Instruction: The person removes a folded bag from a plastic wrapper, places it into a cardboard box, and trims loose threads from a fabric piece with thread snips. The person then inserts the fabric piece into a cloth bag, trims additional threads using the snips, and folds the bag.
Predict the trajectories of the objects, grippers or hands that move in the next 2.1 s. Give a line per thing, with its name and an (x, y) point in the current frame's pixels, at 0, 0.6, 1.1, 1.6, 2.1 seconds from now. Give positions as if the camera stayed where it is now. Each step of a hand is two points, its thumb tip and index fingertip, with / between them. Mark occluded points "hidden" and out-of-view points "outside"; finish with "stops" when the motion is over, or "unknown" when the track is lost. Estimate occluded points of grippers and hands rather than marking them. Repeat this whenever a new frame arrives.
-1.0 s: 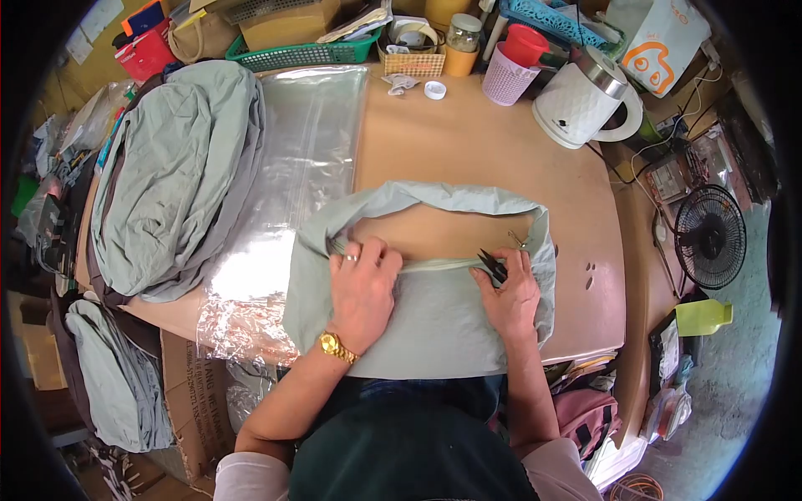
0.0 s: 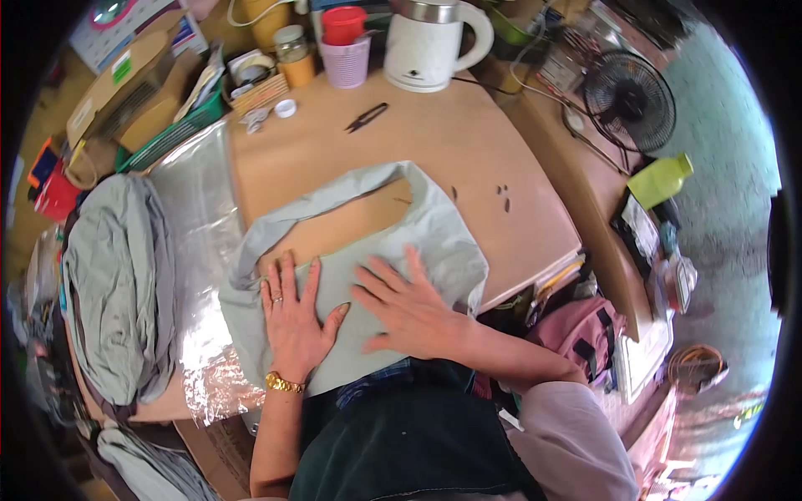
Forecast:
light grey-green cloth bag: (361, 282) (384, 284) (360, 283) (342, 274) (338, 273)
left hand: (346, 308)/(316, 262) (394, 316)/(373, 265) (379, 323)/(371, 275) (250, 238)/(271, 230) (208, 274)/(221, 245)
right hand: (374, 331)/(364, 273) (490, 297)/(485, 292) (406, 274)/(414, 219) (380, 156)/(359, 179) (445, 158)/(410, 155)

